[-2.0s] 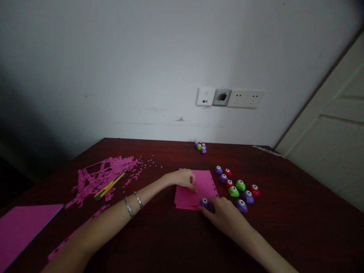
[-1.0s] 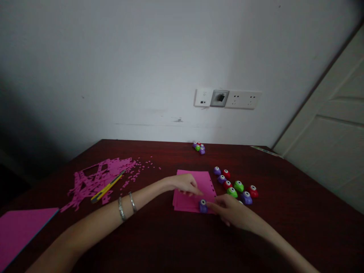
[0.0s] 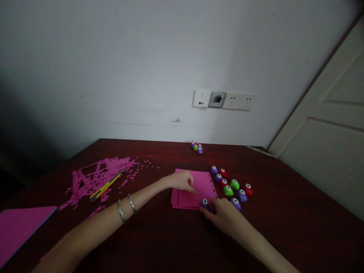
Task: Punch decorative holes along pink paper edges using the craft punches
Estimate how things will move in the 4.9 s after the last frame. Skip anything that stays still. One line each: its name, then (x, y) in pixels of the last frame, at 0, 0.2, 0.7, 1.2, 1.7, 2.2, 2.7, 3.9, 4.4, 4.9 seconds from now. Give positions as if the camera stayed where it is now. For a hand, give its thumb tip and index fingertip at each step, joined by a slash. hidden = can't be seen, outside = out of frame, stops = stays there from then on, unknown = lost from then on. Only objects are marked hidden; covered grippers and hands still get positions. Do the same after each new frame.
purple craft punch: (205, 204) (205, 204) (204, 207) (229, 201) (254, 205) (250, 206) stops
left hand: (197, 195)/(189, 191) (195, 197)/(187, 192) (194, 197)/(188, 193) (194, 197)/(187, 193) (194, 198)/(188, 193) (194, 198)/(187, 193) (190, 187)/(180, 184) (178, 174)/(178, 172) (188, 155)/(187, 154) (202, 153)/(199, 149)
right hand: (203, 207)/(212, 214) (203, 207)/(209, 213) (204, 211)/(208, 216) (226, 205)/(233, 215) (250, 206)/(258, 217) (248, 207)/(258, 218) (221, 209)/(212, 202) (212, 198)/(198, 192) (212, 197)/(201, 194) (214, 194)/(207, 199)

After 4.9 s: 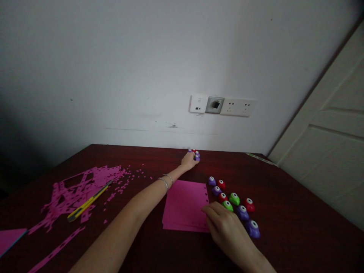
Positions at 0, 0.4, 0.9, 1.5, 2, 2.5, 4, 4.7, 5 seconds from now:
purple craft punch: (197, 159) (198, 159) (196, 161) (193, 187) (188, 189) (195, 202) (206, 205) (201, 212) (202, 212)
pink paper sheet with punched edges: (186, 204) (186, 204) (186, 204) (186, 204) (186, 204) (186, 204) (186, 192) (187, 183) (187, 185)
left hand: (199, 162)/(196, 158) (200, 163)/(196, 160) (197, 165)/(195, 162) (193, 193)/(193, 183) (185, 194)/(188, 186) (173, 195)/(173, 177) (173, 175)/(171, 175) (170, 170)/(168, 170) (171, 171)/(168, 171)
right hand: (211, 215)/(203, 221) (210, 217)/(202, 221) (210, 214)/(201, 215) (200, 198)/(199, 194) (186, 190)/(192, 197) (195, 201)/(199, 206) (207, 210)/(204, 208) (201, 215)/(203, 222) (201, 214)/(207, 223)

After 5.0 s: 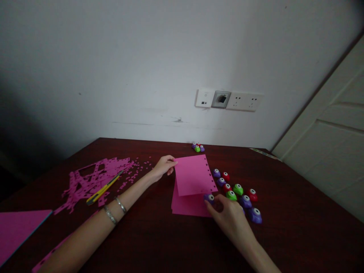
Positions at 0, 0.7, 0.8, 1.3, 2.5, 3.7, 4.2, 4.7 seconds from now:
purple craft punch: (209, 198) (209, 199) (209, 199) (210, 198) (209, 200) (203, 206) (200, 207) (199, 207)
pink paper sheet with punched edges: (194, 175) (194, 177) (194, 177) (195, 177) (197, 179) (196, 189) stops
left hand: (178, 162)/(176, 163) (179, 164)/(176, 164) (179, 164)/(176, 164) (178, 164)/(176, 164) (180, 165)/(178, 165) (191, 206)/(194, 179) stops
right hand: (208, 200)/(213, 208) (209, 200)/(214, 209) (209, 200)/(214, 209) (209, 200)/(215, 209) (209, 201)/(213, 210) (204, 214)/(209, 215) (203, 214)/(207, 217) (203, 213)/(206, 216)

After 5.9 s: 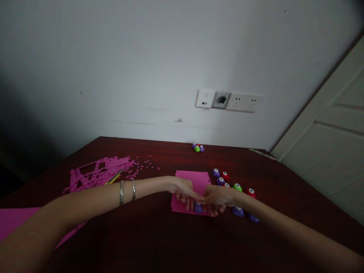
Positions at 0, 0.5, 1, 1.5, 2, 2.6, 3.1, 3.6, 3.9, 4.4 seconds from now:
purple craft punch: (198, 207) (198, 207) (198, 206) (198, 204) (198, 205) (209, 193) (245, 174) (246, 177) stops
left hand: (206, 204)/(193, 210) (206, 202)/(193, 213) (205, 198)/(191, 210) (193, 196)/(186, 188) stops
right hand: (195, 202)/(209, 214) (195, 203)/(207, 213) (195, 201)/(207, 212) (197, 202)/(207, 210) (198, 209)/(202, 212) (209, 198)/(214, 207) (242, 174)/(248, 181) (243, 176)/(249, 183) (240, 173)/(247, 183) (210, 201)/(208, 205)

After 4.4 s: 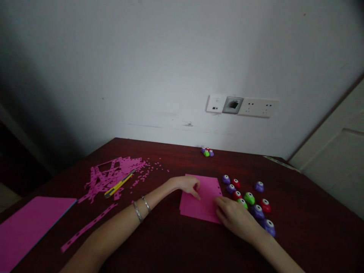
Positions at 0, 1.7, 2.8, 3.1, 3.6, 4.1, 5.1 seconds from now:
green craft punch: (206, 153) (207, 152) (199, 179) (200, 182) (203, 185) (211, 186) (209, 198)
left hand: (201, 201)/(196, 194) (208, 155)/(207, 155) (199, 184)/(199, 177) (200, 188)/(201, 180) (199, 190)/(203, 186) (197, 184)/(194, 176) (192, 186)/(190, 175)
right hand: (219, 208)/(217, 211) (220, 207)/(217, 209) (219, 206)/(217, 208) (211, 193)/(216, 202) (202, 186)/(208, 197) (210, 188)/(213, 195) (208, 201)/(210, 208)

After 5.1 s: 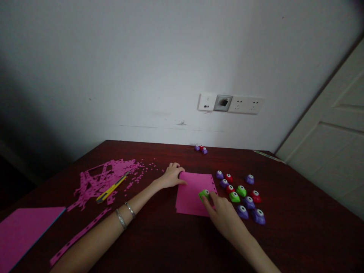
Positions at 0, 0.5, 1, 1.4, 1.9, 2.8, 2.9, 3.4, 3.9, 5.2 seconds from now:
green craft punch: (204, 194) (204, 194) (207, 191) (208, 194) (207, 195) (202, 201) (200, 202) (199, 206) stops
pink paper sheet with punched edges: (197, 192) (198, 189) (196, 172) (197, 174) (198, 174) (201, 184) (201, 186) (200, 190) stops
left hand: (187, 184)/(185, 173) (189, 177)/(188, 178) (183, 167)/(182, 169) (184, 168)/(183, 170) (184, 168)/(184, 170) (188, 176)/(187, 179) (188, 178)/(187, 181) (190, 197)/(193, 175) (188, 204)/(193, 180) (201, 187)/(191, 196)
right hand: (203, 197)/(206, 203) (203, 198)/(206, 205) (206, 194)/(211, 203) (207, 196)/(212, 205) (206, 197)/(212, 205) (202, 201)/(205, 208) (202, 203)/(205, 209) (202, 214)/(208, 213) (201, 212)/(204, 211) (197, 195)/(211, 211)

